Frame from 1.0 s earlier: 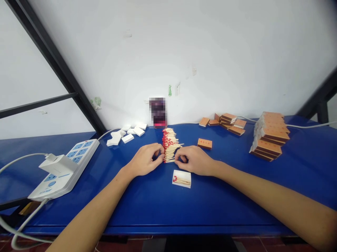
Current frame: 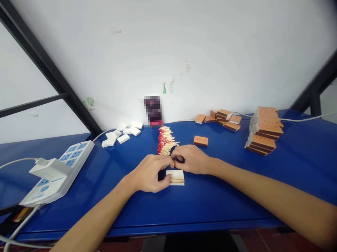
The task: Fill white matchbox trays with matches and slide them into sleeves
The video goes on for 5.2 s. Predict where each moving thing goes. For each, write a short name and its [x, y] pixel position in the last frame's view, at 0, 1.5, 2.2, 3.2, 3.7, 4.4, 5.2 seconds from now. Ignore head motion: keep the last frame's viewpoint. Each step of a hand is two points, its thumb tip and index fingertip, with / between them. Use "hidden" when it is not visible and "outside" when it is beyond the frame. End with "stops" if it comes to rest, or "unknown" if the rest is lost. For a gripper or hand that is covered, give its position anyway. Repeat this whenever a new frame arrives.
left hand: [169, 175]/[172, 171] [159, 162]/[159, 163] [158, 161]/[160, 163] [158, 160]/[161, 161] [158, 161]/[161, 163] stops

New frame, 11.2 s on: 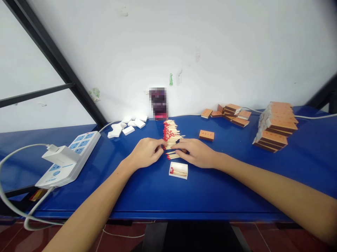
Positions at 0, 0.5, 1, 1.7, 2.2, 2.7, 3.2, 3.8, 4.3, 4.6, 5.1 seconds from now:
left hand: [160, 148]/[167, 149] [162, 150]/[167, 151] [161, 151]/[167, 154] [172, 157]/[169, 156] [172, 155]/[171, 154] [172, 156]/[170, 155] [171, 155]/[172, 154] [171, 155]/[170, 155] [172, 154]/[169, 157] [171, 153]/[167, 155] [171, 154]/[168, 152]
right hand: [178, 152]/[170, 150] [178, 152]/[170, 151] [177, 153]/[174, 154] [177, 155]/[174, 156] [176, 155]/[174, 156] [177, 155]/[175, 154] [176, 155]/[176, 155] [177, 154]/[177, 155] stops

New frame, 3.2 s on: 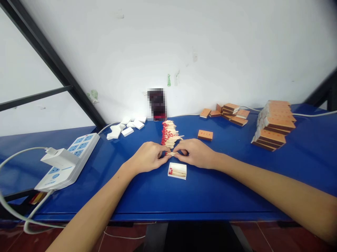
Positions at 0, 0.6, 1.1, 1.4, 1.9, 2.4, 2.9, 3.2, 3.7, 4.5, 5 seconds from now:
small bunch of red-tipped matches: [172, 154] [171, 154] [171, 154] [172, 154] [172, 152] [171, 151] [170, 151] [174, 151] [173, 162] [177, 169] [178, 169]
single matchstick: hidden hidden hidden hidden [167, 161] [167, 161] [167, 161] [166, 157] [166, 154] [174, 156] [180, 157]
left hand: [170, 156]/[171, 155] [169, 156]/[169, 156] [170, 155]/[168, 157] [170, 154]/[165, 156] [170, 154]/[167, 153] [171, 153]/[169, 152] [167, 159]/[167, 152] [164, 159]/[160, 160] [166, 152]/[164, 155] [163, 148]/[175, 143] [178, 165]/[180, 165]
right hand: [175, 156]/[175, 156] [176, 155]/[176, 156] [177, 154]/[176, 156] [176, 155]/[177, 156] [176, 154]/[178, 155] [174, 153]/[176, 153] [175, 153]/[176, 153] [179, 153]/[181, 153] [181, 164]/[183, 165] [180, 166]/[181, 162] [185, 146]/[190, 153]

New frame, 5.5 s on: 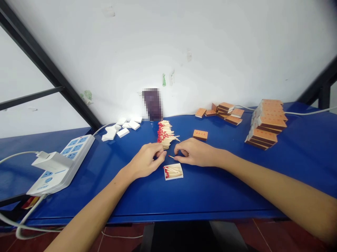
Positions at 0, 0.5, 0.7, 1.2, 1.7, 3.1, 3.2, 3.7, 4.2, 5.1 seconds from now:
single matchstick: [173, 157] [174, 153] [172, 166] hidden hidden hidden hidden hidden hidden hidden
left hand: [165, 152]/[157, 160] [165, 151]/[153, 161] [162, 157]/[151, 163] [161, 152]/[154, 159] [168, 167]/[158, 165] [160, 152]/[161, 152] [160, 153]/[161, 154] [158, 154]/[159, 155] [156, 150]/[158, 150] [156, 151]/[157, 151]
right hand: [175, 159]/[179, 160] [180, 154]/[180, 156] [179, 167]/[181, 169] [177, 174]/[178, 167] [177, 173]/[178, 166] [180, 157]/[172, 155] [181, 154]/[174, 151] [175, 154]/[166, 153] stops

